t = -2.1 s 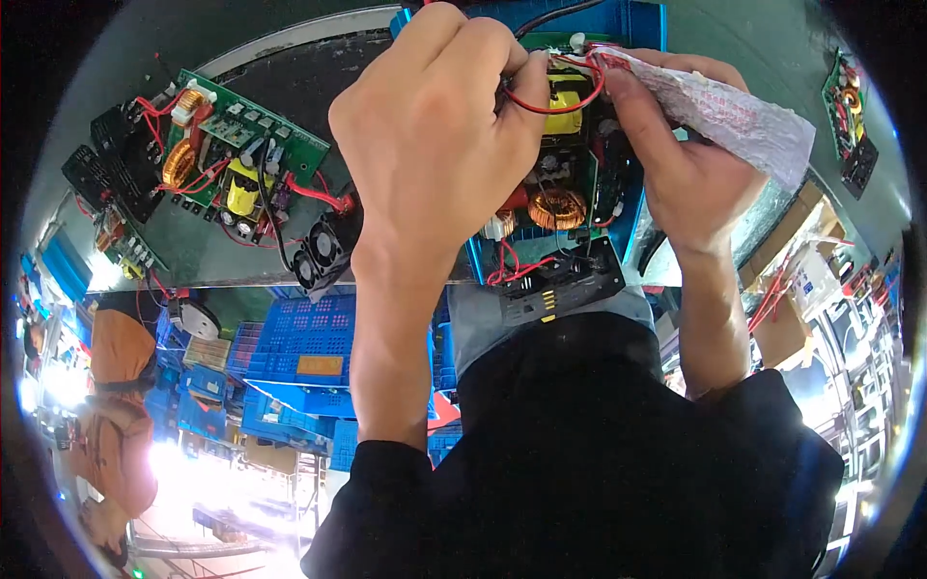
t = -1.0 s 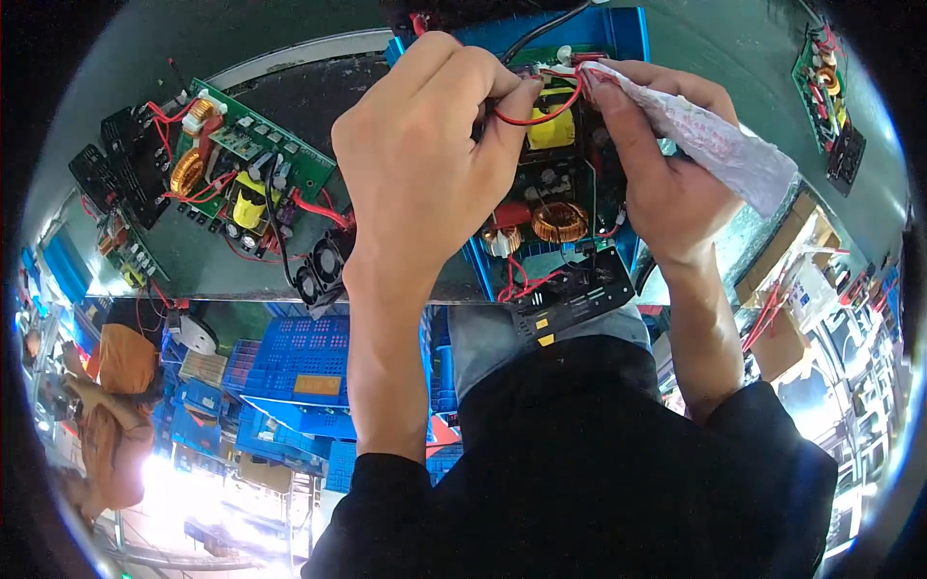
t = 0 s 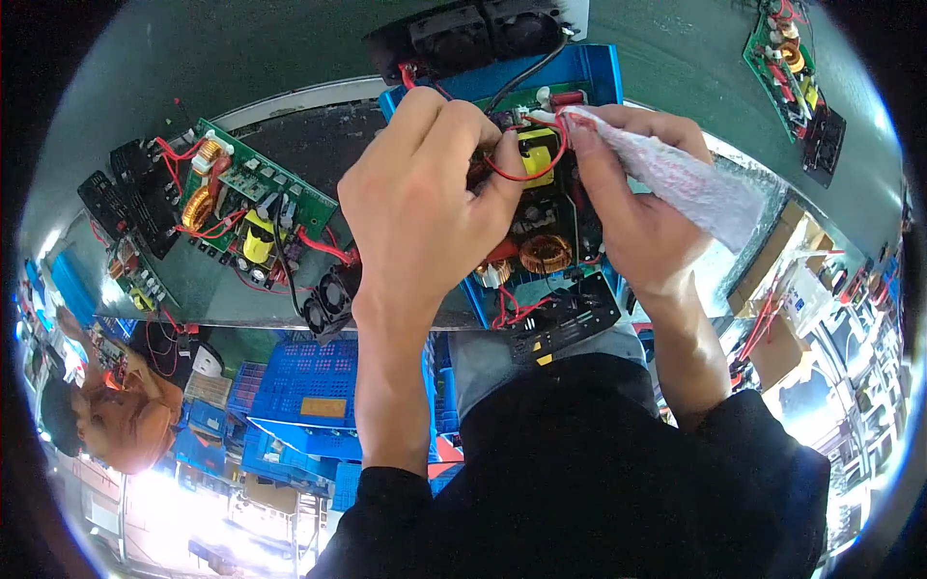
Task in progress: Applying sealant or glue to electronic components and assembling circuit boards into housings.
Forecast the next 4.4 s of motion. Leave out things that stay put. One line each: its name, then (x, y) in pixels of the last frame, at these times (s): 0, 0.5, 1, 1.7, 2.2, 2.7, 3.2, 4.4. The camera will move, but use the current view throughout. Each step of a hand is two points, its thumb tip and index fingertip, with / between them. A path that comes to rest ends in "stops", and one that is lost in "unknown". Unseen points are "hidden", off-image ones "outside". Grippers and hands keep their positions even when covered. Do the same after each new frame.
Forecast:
white sealant tube: (669, 171) (649, 173) (647, 178) (702, 132) (752, 197) (740, 235) stops
blue housing with circuit board: (536, 200) (536, 200) (536, 200) (536, 200) (531, 197) (517, 174) (516, 175) (156, 370)
green circuit board with black end panels: (784, 69) (784, 69) (784, 69) (784, 69) (784, 69) (784, 69) outside hidden
left hand: (507, 142)/(489, 143) (492, 172)/(507, 148) (488, 155)/(490, 139) (490, 148)/(486, 139) (485, 157)/(452, 166) (480, 249)/(445, 227) (481, 212)/(446, 214) (288, 258)/(294, 223)
right hand: (588, 136)/(598, 121) (580, 146)/(583, 123) (579, 139)/(587, 128) (665, 112)/(649, 102) (747, 206)/(739, 193) (712, 236)/(725, 230) (743, 72)/(772, 86) unknown

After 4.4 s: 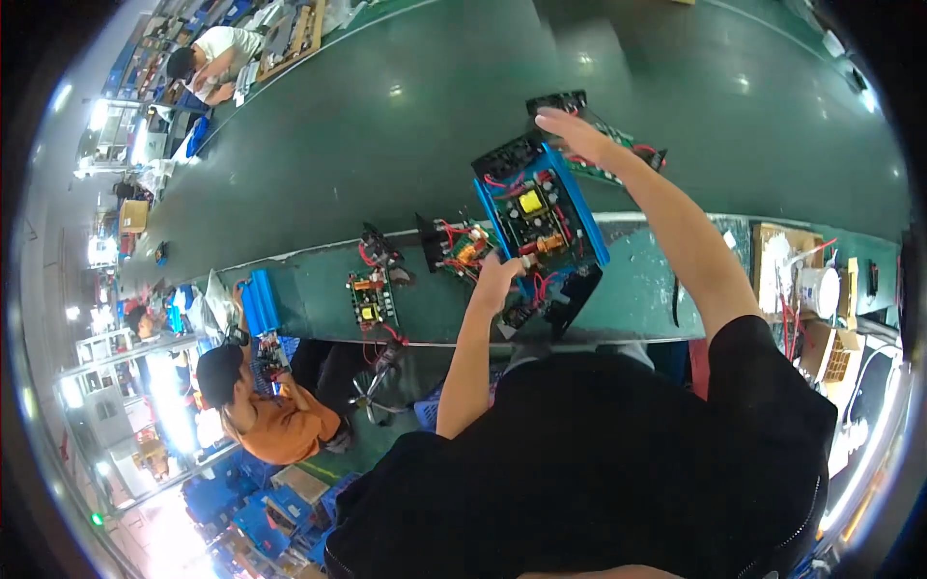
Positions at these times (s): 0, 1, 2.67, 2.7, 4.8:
blue housing with circuit board: (537, 217) (356, 126) (342, 64) stops
green circuit board with black end panels: (605, 148) (561, 162) (536, 171) (539, 171) (593, 240)
left hand: (524, 263)/(523, 258) (369, 155)/(373, 155) (459, 288)/(466, 284) (462, 301)/(468, 296) (563, 250)/(564, 251)
right hand: (544, 125)/(544, 125) (619, 183)/(635, 184) (586, 181)/(582, 179) (586, 181)/(582, 179) (623, 278)/(620, 278)

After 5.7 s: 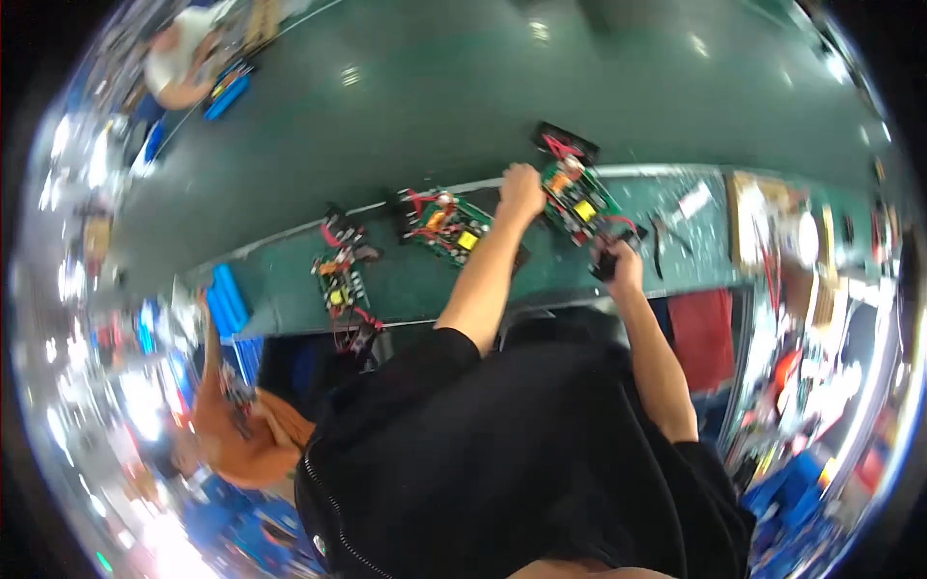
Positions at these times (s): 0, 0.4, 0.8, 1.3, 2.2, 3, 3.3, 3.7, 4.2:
green circuit board with black end panels: (579, 201) (593, 228) (595, 231) (607, 214) (604, 224) (586, 235) stops
left hand: (539, 189)/(532, 176) (547, 226)/(538, 217) (569, 236)/(549, 227) (570, 314)/(569, 310) (562, 330)/(547, 326) (501, 347)/(496, 350) (514, 350)/(516, 355) (520, 372)/(512, 383) (507, 346)/(512, 351)
right hand: (616, 246)/(612, 237) (638, 250)/(634, 248) (634, 251)/(624, 239) (642, 234)/(629, 227) (663, 238)/(651, 238) (629, 246)/(622, 242) stops

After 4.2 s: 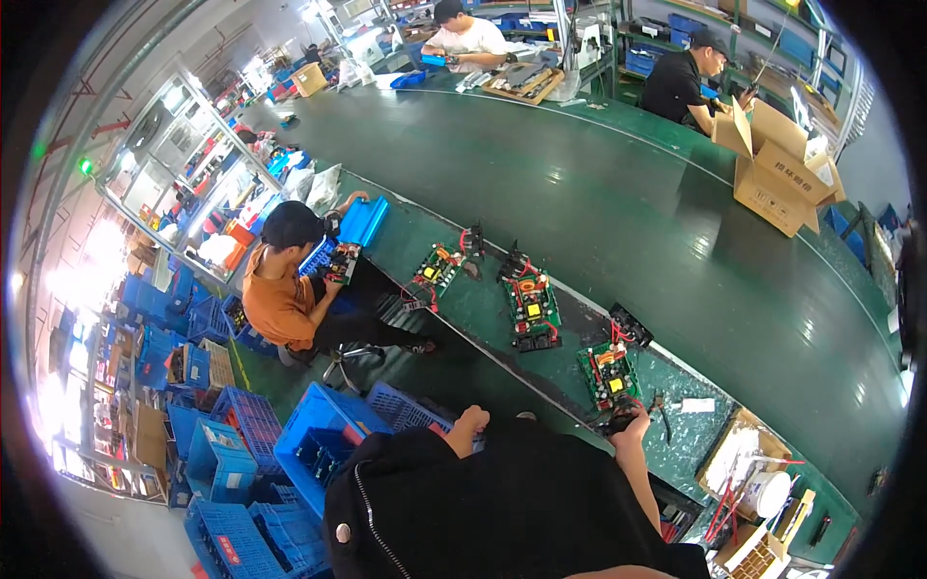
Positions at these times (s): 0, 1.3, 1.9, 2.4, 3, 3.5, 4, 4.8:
green circuit board with black end panels: (611, 376) (613, 376) (612, 377) (615, 377) (613, 376) (621, 380) (630, 383) (633, 373)
left hand: (487, 417)/(486, 424) (483, 417)/(483, 423) (480, 416)/(480, 424) (481, 409)/(482, 417) (480, 412)/(478, 418) (483, 407)/(482, 415) (462, 416)/(465, 420) (430, 409)/(433, 412)
right hand: (635, 405)/(632, 398) (635, 409)/(631, 401) (636, 408)/(632, 400) (639, 411)/(636, 407) (639, 410)/(637, 406) (644, 415)/(643, 403) (656, 417)/(651, 408) (655, 416)/(661, 431)

